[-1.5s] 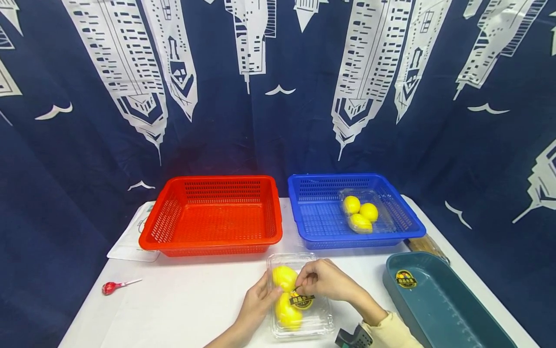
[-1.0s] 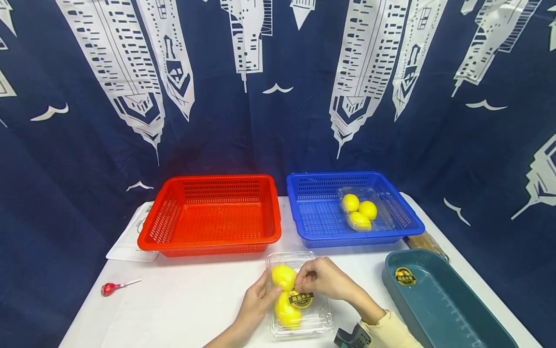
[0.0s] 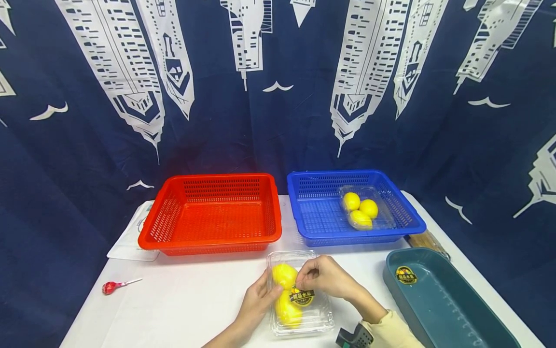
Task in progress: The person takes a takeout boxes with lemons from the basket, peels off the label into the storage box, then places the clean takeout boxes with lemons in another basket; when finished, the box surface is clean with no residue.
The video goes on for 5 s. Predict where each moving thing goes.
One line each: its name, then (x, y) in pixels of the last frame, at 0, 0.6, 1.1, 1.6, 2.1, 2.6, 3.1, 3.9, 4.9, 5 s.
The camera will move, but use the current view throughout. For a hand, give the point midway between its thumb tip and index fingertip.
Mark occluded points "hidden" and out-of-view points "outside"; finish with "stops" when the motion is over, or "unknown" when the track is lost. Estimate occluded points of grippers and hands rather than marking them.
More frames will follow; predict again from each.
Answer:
round black and yellow sticker label: (301, 296) (302, 296) (302, 295) (303, 295) (303, 295) (300, 290) (306, 295) (396, 279) (417, 295) (417, 295)
right hand: (304, 286) (305, 286) (305, 285) (305, 284) (306, 284) (306, 280) (311, 284) (394, 270) (419, 290) (419, 290)

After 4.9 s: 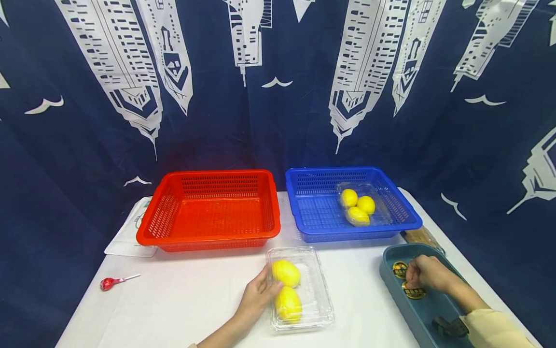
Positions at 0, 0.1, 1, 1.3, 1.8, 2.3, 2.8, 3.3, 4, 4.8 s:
right hand: (415, 285) (415, 285) (418, 289) (418, 286) (408, 267) (386, 266) (360, 267) (338, 277) (319, 282) (319, 283)

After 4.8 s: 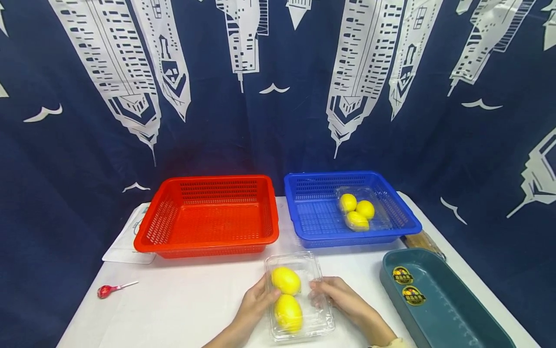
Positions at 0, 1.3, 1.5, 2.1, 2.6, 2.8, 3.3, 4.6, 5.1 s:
left hand: (280, 279) (298, 256) (303, 245) (311, 222) (312, 216) stops

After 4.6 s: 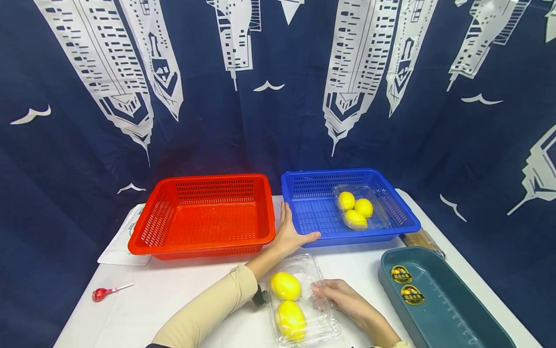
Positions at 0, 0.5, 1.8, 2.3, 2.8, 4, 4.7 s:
clear plastic box with two lemons: (303, 301) (302, 300) (321, 303) (335, 274) (334, 236) (320, 195) (315, 204)
right hand: (318, 288) (318, 290) (341, 288) (351, 254) (351, 225) (335, 184) (332, 193)

